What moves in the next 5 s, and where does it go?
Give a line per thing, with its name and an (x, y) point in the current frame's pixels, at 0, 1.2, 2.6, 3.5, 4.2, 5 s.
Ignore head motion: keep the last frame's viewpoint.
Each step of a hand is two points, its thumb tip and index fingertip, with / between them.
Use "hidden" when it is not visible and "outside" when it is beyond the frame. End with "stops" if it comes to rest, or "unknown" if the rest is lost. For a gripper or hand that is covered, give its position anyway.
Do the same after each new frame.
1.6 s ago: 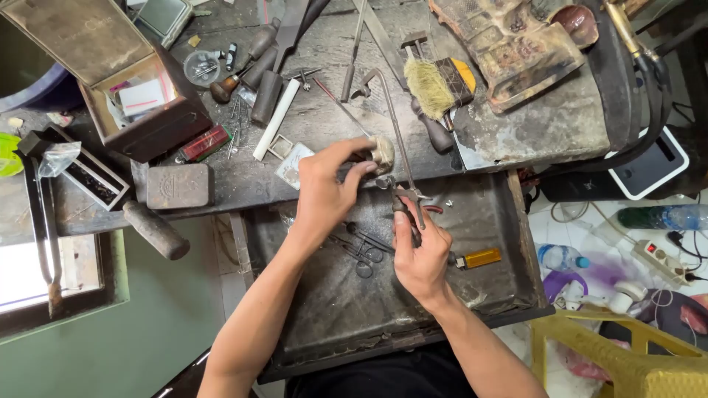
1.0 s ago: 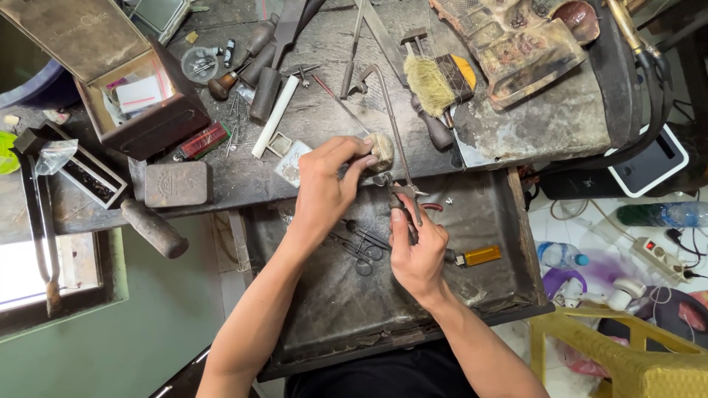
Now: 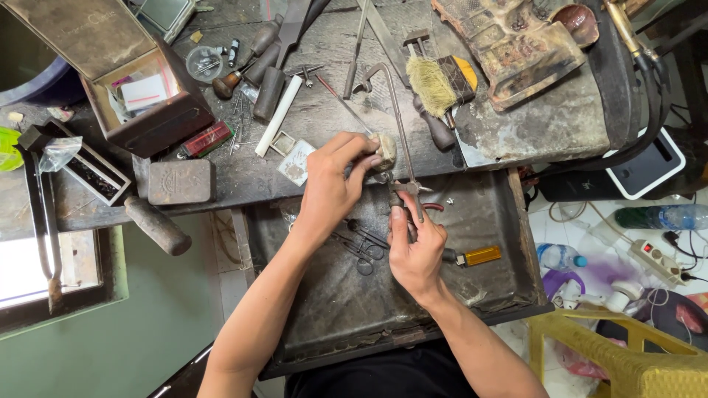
jeweler's saw with dark wooden handle: (404, 147) (377, 167) (415, 161) (408, 154) stops
left hand: (381, 155)/(376, 153) (357, 166)/(355, 161) (381, 158)/(378, 147) (380, 156)/(378, 134) (384, 154)/(382, 140) (381, 153)/(380, 147)
right hand: (399, 211)/(397, 194) (388, 226)/(380, 214) (407, 224)/(403, 210) (406, 219)/(400, 205) stops

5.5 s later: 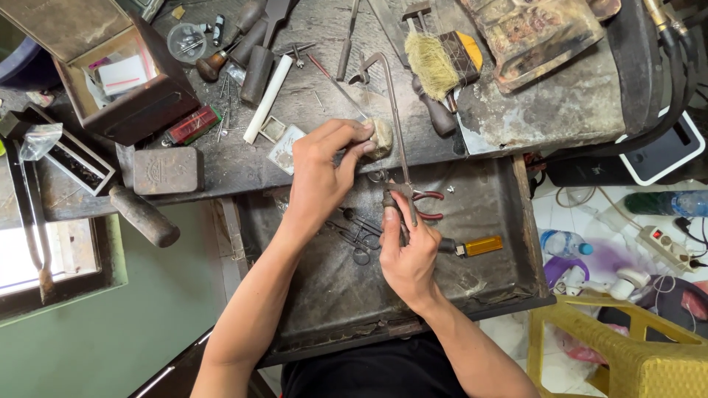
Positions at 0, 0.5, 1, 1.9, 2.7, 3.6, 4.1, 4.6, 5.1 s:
jeweler's saw with dark wooden handle: (400, 143) (402, 161) (418, 150) (402, 142) (417, 139) (411, 156) (414, 150) (408, 137) (409, 181)
right hand: (394, 211)/(391, 194) (392, 228)/(389, 211) (404, 215)/(401, 198) (394, 212)/(391, 196) (404, 212)/(400, 195) (400, 225)/(395, 205) (401, 219)/(398, 203) (395, 207)/(392, 191) (392, 245)/(392, 228)

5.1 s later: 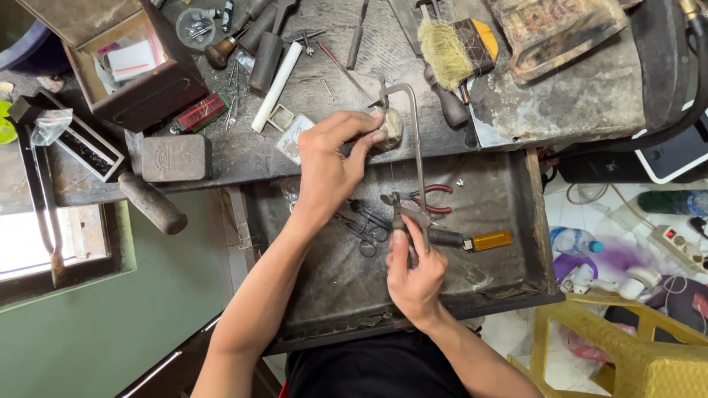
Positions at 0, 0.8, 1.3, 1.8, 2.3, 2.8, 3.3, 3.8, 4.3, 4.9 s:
jeweler's saw with dark wooden handle: (419, 172) (419, 123) (415, 122) (424, 173) (420, 121) (417, 126) (428, 161) (417, 124) (416, 121) (417, 158)
right hand: (401, 237)/(401, 220) (406, 197)/(404, 179) (403, 197)/(402, 178) (406, 236)/(407, 220) (407, 196)/(406, 177) (407, 201)/(404, 182) (408, 228)/(408, 209) (404, 199)/(403, 180) (408, 197)/(405, 178) (398, 224)/(398, 206)

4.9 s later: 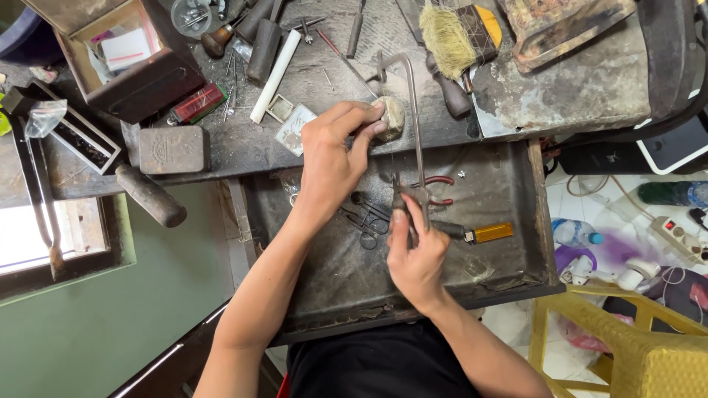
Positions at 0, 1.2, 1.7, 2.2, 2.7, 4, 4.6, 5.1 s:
jeweler's saw with dark wooden handle: (419, 148) (415, 109) (421, 158) (420, 116) (417, 111) (431, 141) (418, 112) (416, 109)
right hand: (400, 216)/(400, 198) (410, 186)/(407, 167) (403, 222)/(403, 206) (410, 192)/(408, 174) (409, 187)/(407, 167) (411, 213)/(409, 194) (410, 187)/(408, 170) (411, 189)/(409, 169)

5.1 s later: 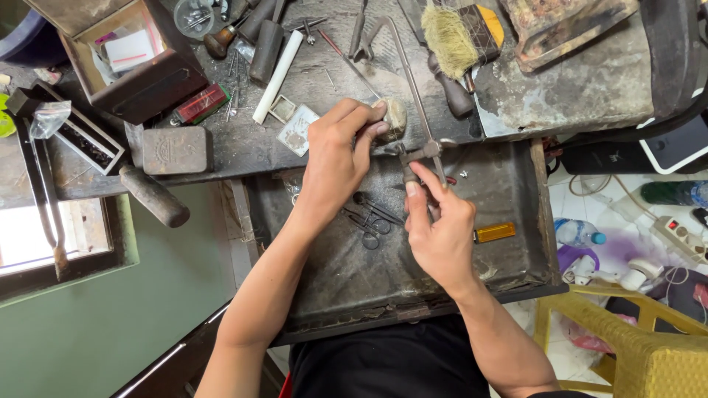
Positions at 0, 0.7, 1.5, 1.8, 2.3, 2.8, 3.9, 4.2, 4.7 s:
jeweler's saw with dark wooden handle: (419, 108) (436, 130) (423, 110) (422, 137) (435, 127) (426, 112) (425, 116) (423, 113) (422, 125)
right hand: (415, 188)/(412, 169) (416, 202)/(415, 186) (412, 188)/(409, 170) (406, 208)/(405, 189) (415, 200)/(415, 183) (410, 190)/(408, 172) (409, 192)/(407, 173) (408, 191)/(406, 170) (402, 196)/(402, 176)

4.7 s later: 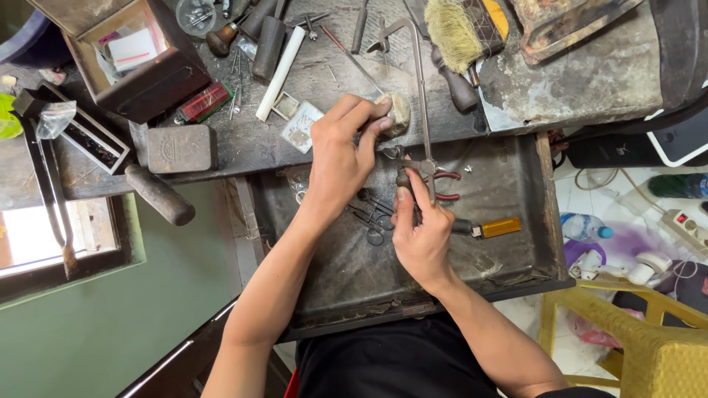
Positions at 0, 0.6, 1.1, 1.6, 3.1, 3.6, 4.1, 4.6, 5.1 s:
jeweler's saw with dark wooden handle: (425, 121) (427, 170) (499, 119) (478, 66) (494, 82) (496, 76) (499, 71) (516, 80) (430, 123)
wide silver ring: hidden hidden hidden (394, 150) (401, 161) (393, 159) (387, 164) (378, 118) hidden
left hand: (390, 116)/(389, 114) (391, 115)/(390, 113) (385, 124)/(388, 111) (389, 160)/(387, 135) (402, 171)/(383, 122) (398, 168)/(388, 132) (407, 177)/(386, 168) (394, 124)/(380, 107) (385, 118)/(383, 93)
right hand: (406, 192)/(406, 172) (401, 227)/(400, 207) (435, 186)/(447, 166) (406, 156)/(426, 121) (409, 163)/(431, 125) (408, 162)/(430, 126) (417, 157)/(436, 131) (453, 175)/(454, 135) (422, 198)/(421, 175)

